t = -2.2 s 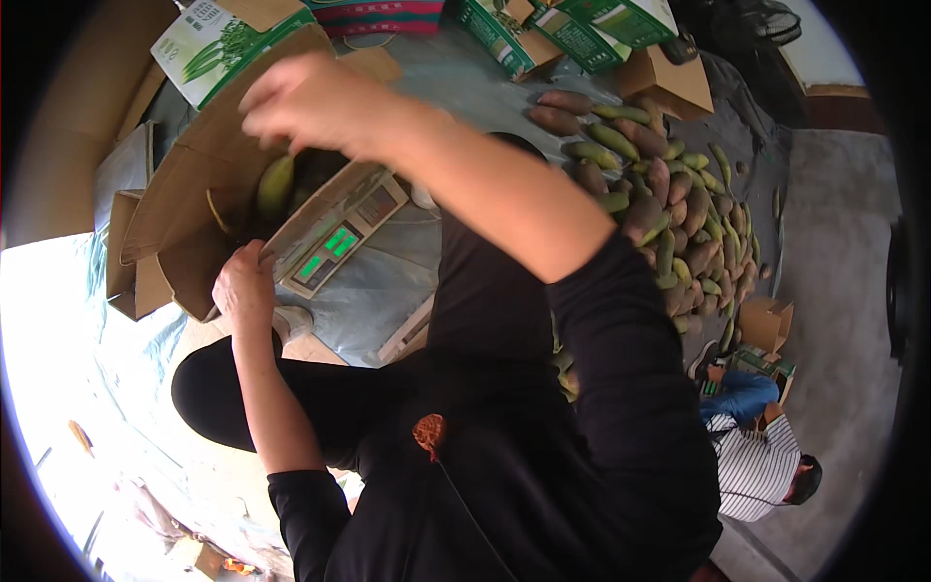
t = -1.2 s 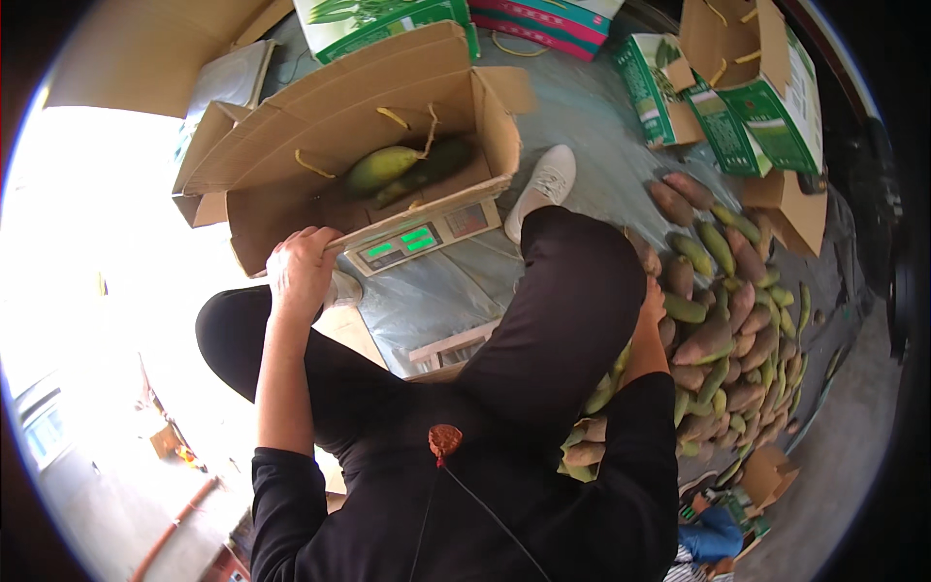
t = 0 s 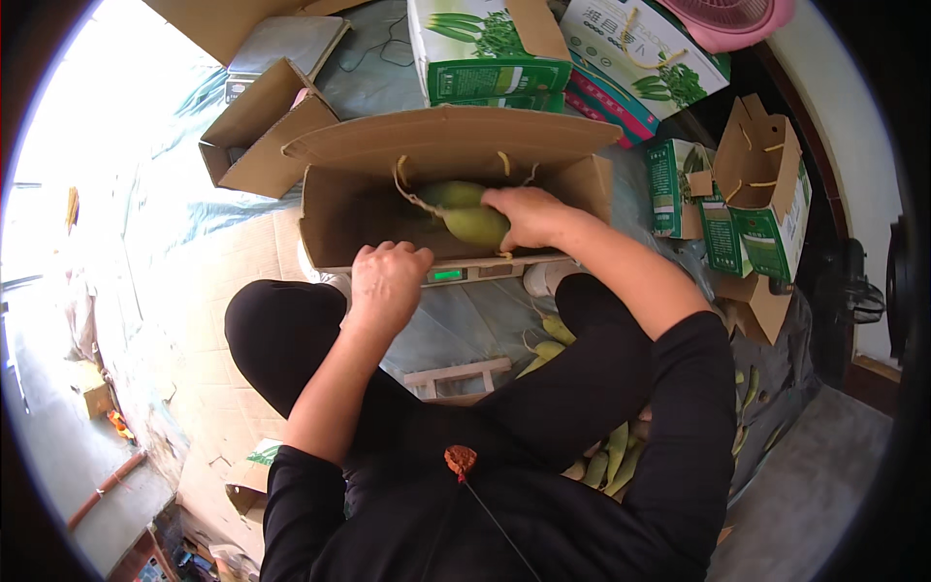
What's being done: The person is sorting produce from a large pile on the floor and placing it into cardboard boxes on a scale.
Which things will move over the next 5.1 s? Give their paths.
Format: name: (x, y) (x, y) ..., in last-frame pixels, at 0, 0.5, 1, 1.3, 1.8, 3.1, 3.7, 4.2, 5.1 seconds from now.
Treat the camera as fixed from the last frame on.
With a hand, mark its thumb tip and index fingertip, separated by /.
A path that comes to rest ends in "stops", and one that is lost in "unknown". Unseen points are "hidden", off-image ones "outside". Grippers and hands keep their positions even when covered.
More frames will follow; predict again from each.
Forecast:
cardboard produce box with yellow handles: (454, 196) (449, 199) (448, 208) (445, 194) (462, 182) (450, 195) (449, 197) (429, 182) (428, 159)
pale green radish: hidden hidden hidden hidden (580, 367) (613, 360) (687, 232) hidden hidden
left hand: (414, 267)/(414, 269) (413, 276)/(420, 273) (410, 268)/(415, 271) (404, 260)/(408, 256) (412, 258)/(408, 242) (409, 262)/(413, 261) (412, 260)/(418, 256) (401, 259)/(398, 252) (379, 237)/(375, 224)
right hand: (504, 247)/(488, 208) (497, 198)/(498, 200) (450, 212)/(452, 204) (549, 193)/(543, 171) (596, 356)/(597, 349) (613, 365)/(616, 357) (766, 297)/(752, 265) (588, 246)/(580, 226) (539, 401)/(542, 401)

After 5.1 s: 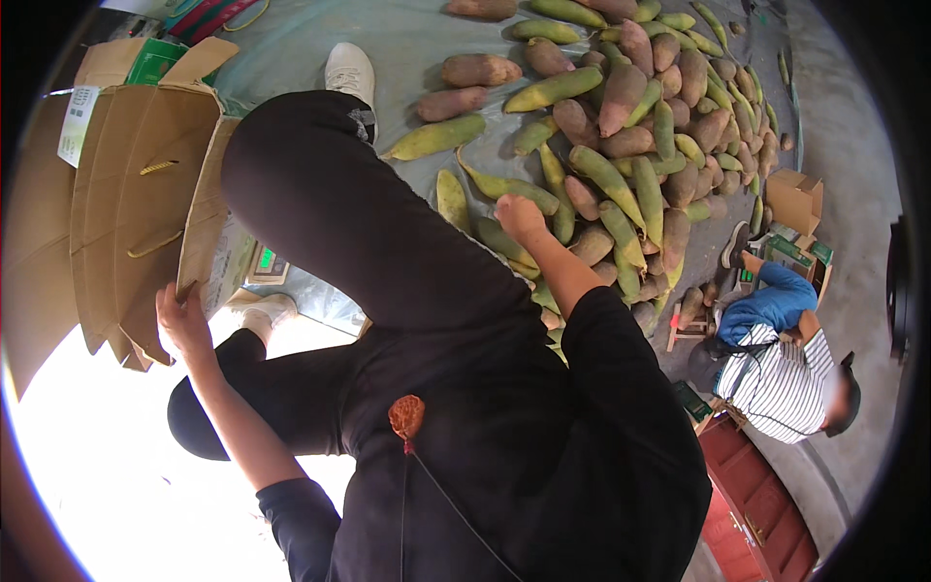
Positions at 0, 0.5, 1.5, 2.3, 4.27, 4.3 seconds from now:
cardboard produce box with yellow handles: (153, 218) (158, 210) (153, 225) (157, 213) (151, 249) (153, 244)
curved light green radish: (514, 191) (482, 193) hidden hidden hidden hidden
thick green radish: (607, 182) (607, 182) (607, 182) (607, 182) (166, 129) (157, 152)
left hand: (191, 288)/(180, 285) (202, 292)/(194, 289) (208, 285)/(202, 287) (195, 281)/(186, 282) stops
right hand: (497, 213)/(501, 210) (494, 190)/(492, 182) unknown

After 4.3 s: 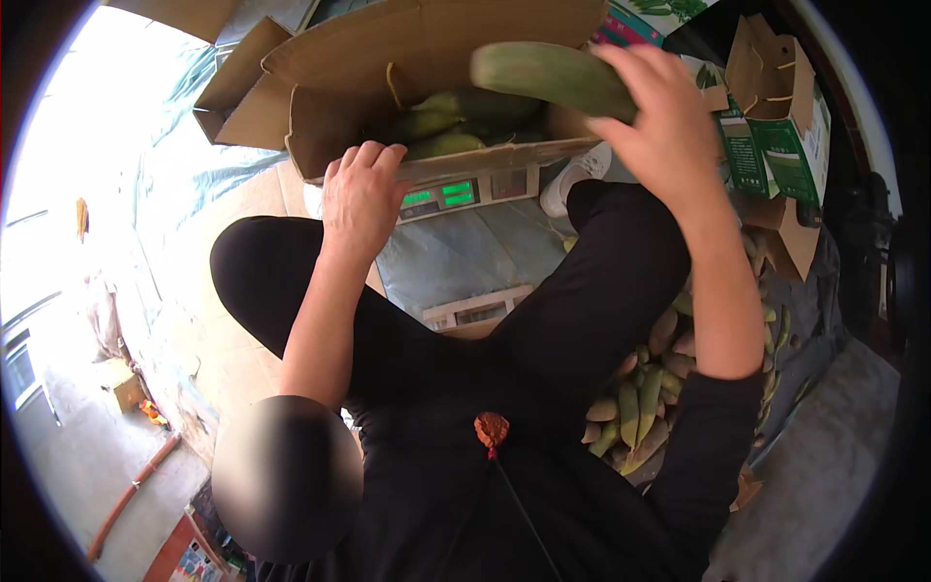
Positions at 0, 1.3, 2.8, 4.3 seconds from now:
cardboard produce box with yellow handles: (436, 99) (462, 105) (462, 105) (434, 101)
thick green radish: (556, 79) hidden (481, 102) (481, 102)
tapered green radish: (626, 412) (626, 412) (626, 412) (573, 93)
left hand: (406, 182)/(401, 149) (392, 155)/(396, 120) (378, 150)/(370, 125) (378, 151)/(369, 141)
right hand: (608, 105)/(608, 55) (570, 360)/(574, 358) (618, 425)/(619, 428) (582, 82)/(596, 54)

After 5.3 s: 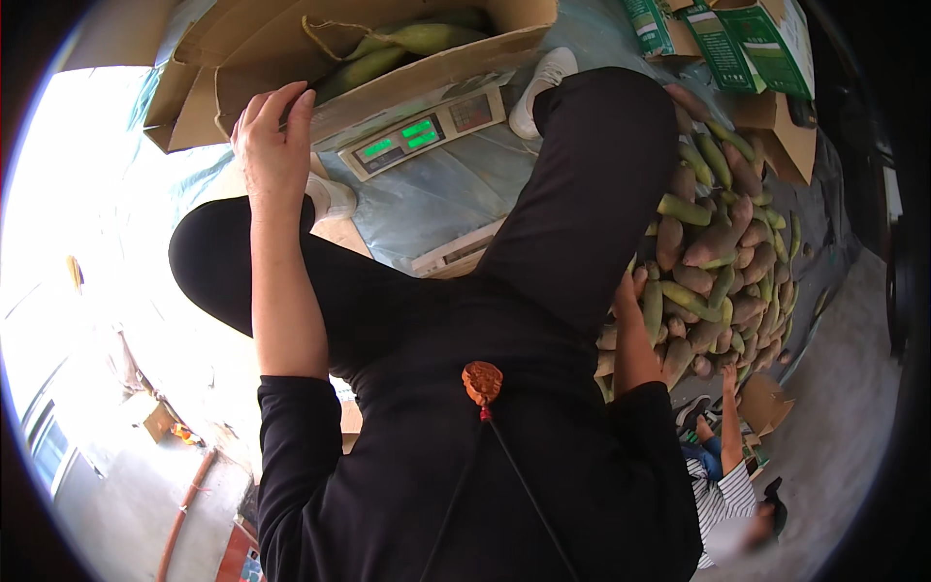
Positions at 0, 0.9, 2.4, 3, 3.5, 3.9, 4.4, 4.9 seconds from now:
cardboard produce box with yellow handles: (371, 65) (374, 29) (177, 274) (305, 374) (305, 406) stops
left hand: (310, 95)/(303, 88) (226, 97)/(219, 115) (179, 338)/(179, 333) (236, 419)/(237, 416) (157, 383)/(148, 388) (194, 157)/(192, 139) (247, 128)/(246, 110) (255, 126)/(252, 106)
right hand: (608, 277)/(609, 275) (664, 17)/(669, 32) (206, 174)/(220, 154) (238, 327)/(243, 301) outside (701, 38)/(699, 36) (720, 25)/(734, 32) (737, 29)/(744, 33)

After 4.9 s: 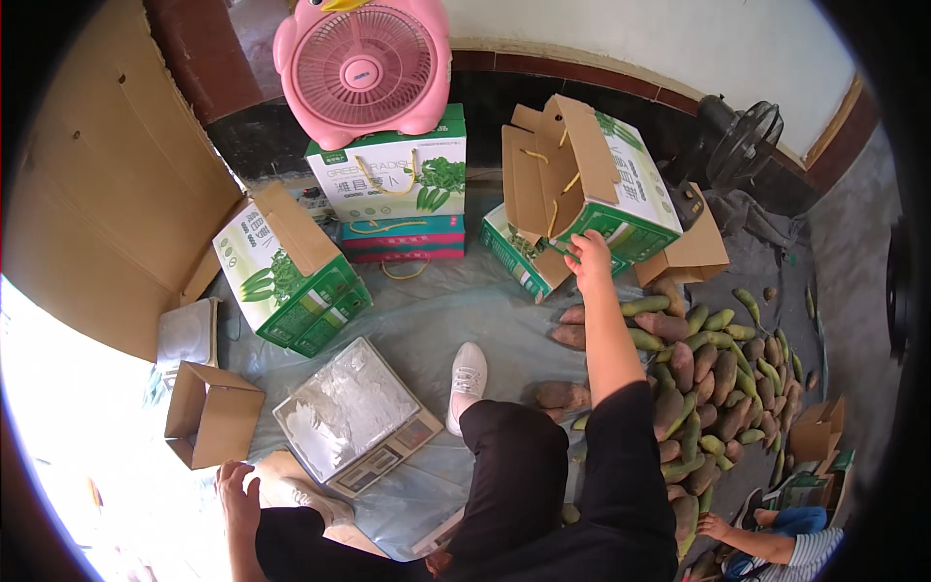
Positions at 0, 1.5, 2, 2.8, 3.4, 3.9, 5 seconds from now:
green and white carton with yellow handles: (594, 182) (260, 459) (252, 390) (304, 418) (294, 412) (300, 398) (307, 395)
left hand: (257, 486)/(251, 474) (227, 470)/(225, 441) (273, 465)/(268, 449) (275, 464)/(261, 443) (265, 465)/(260, 448) (289, 482)/(276, 456) (302, 486)/(294, 473)
right hand: (573, 235)/(581, 228) (373, 538)/(358, 514) (493, 473)/(482, 450) (575, 451)/(574, 441) (544, 482)/(546, 481) (576, 515)/(579, 513) (574, 512)/(590, 488)

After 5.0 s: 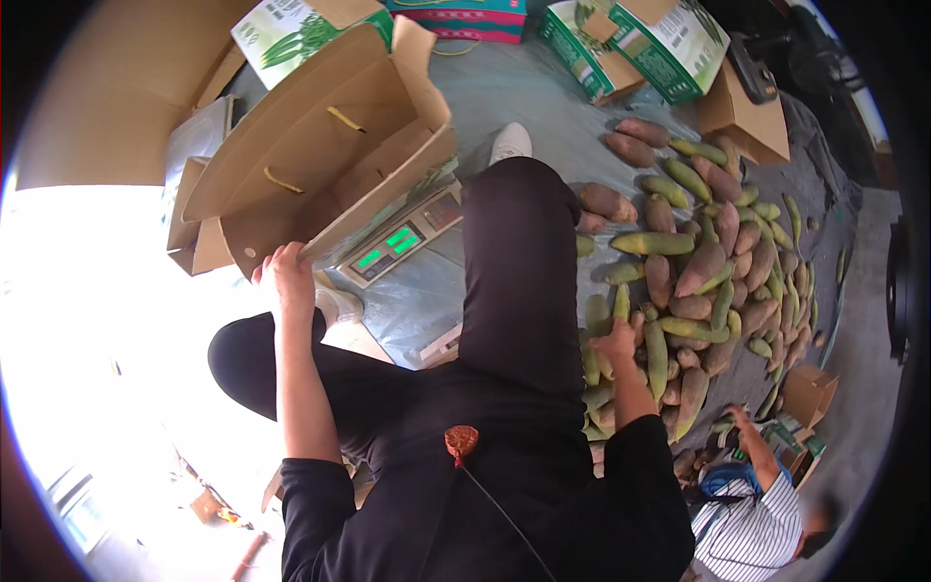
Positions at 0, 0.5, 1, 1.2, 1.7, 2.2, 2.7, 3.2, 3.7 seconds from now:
green and white carton with yellow handles: (327, 153) (322, 164) (324, 156) (320, 158) (317, 162) (315, 157) (300, 158) (327, 160) (327, 160)
dark green radish: (604, 359) (519, 72) (303, 219) (312, 212) (335, 196) stops
long green radish: (656, 358) (656, 358) (656, 358) (656, 358) (654, 352) (653, 346) (649, 341) (660, 264) (322, 28)
left hand: (309, 263)/(301, 248) (309, 260)/(311, 249) (312, 261)/(311, 251) (306, 262)/(305, 250) (298, 254)/(293, 243) (287, 253)/(279, 244) (282, 259)/(275, 248) (310, 263)/(309, 251) (309, 260)/(313, 248)
right hand: (595, 344)/(616, 322) (553, 118)/(549, 45) (321, 211)/(311, 198) (314, 228)/(299, 211) (623, 145)/(625, 118) (651, 361)/(672, 347) (644, 366)/(662, 356) (661, 289)/(681, 268) (381, 100)/(419, 17)

